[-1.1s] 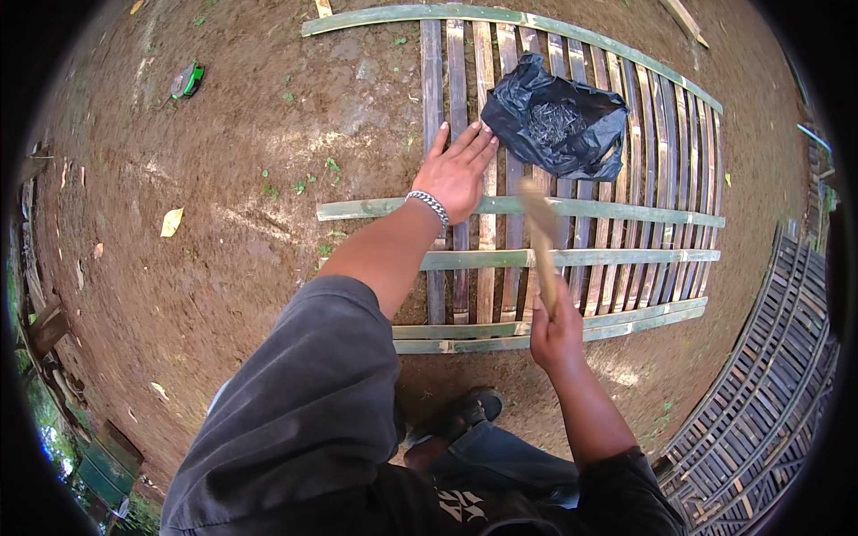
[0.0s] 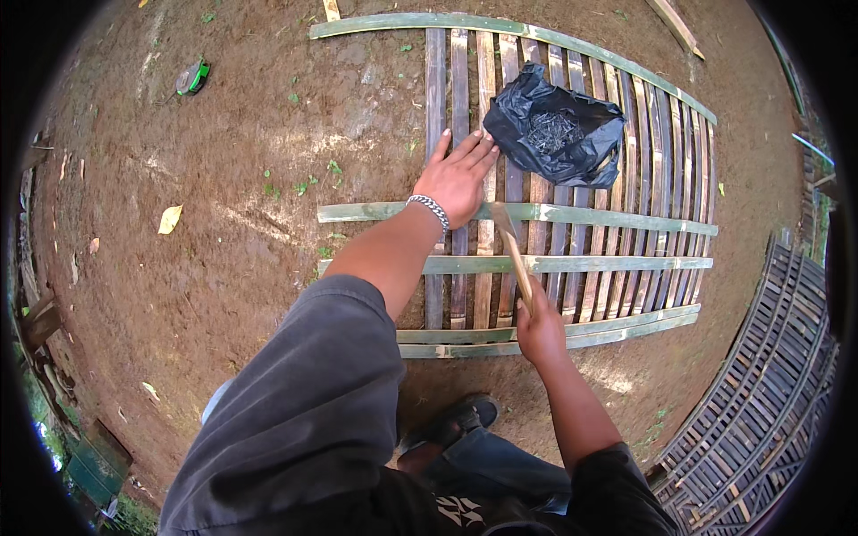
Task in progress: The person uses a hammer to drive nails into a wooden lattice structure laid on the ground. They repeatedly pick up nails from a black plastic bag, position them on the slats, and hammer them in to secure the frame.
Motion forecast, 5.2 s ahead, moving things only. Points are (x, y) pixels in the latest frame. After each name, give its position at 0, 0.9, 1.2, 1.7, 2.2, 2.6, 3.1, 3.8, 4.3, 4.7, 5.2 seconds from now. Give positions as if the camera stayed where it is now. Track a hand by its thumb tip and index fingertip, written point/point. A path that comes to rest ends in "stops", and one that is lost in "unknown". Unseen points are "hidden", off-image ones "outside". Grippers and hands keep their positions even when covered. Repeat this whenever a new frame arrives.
wooden-handled hammer: (513, 255) (561, 323) (550, 343) (546, 349) (549, 341) (540, 335) (528, 322) (534, 265) stops
small metal nail: hidden hidden hidden hidden (558, 121) (485, 254) (506, 200) (510, 208) stops
right hand: (528, 306)/(539, 275) (560, 372)/(572, 343) (543, 393)/(556, 368) (531, 400)/(546, 377) (531, 394)/(542, 370) (522, 389)/(534, 364) (508, 377)/(520, 350) (523, 319)/(543, 291) (527, 308)/(545, 278) stops

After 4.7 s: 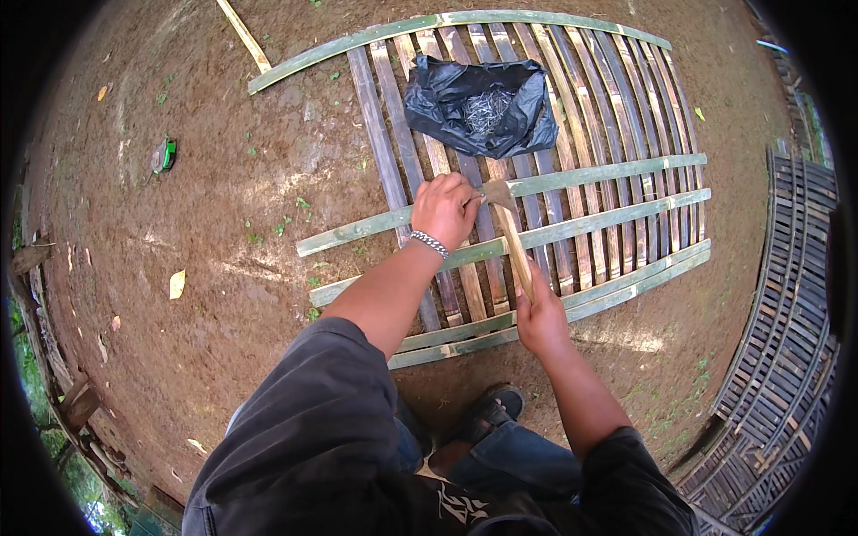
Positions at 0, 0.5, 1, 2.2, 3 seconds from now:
left hand: (477, 201)/(472, 201) (479, 202)/(474, 200) (463, 194)/(469, 158) unknown

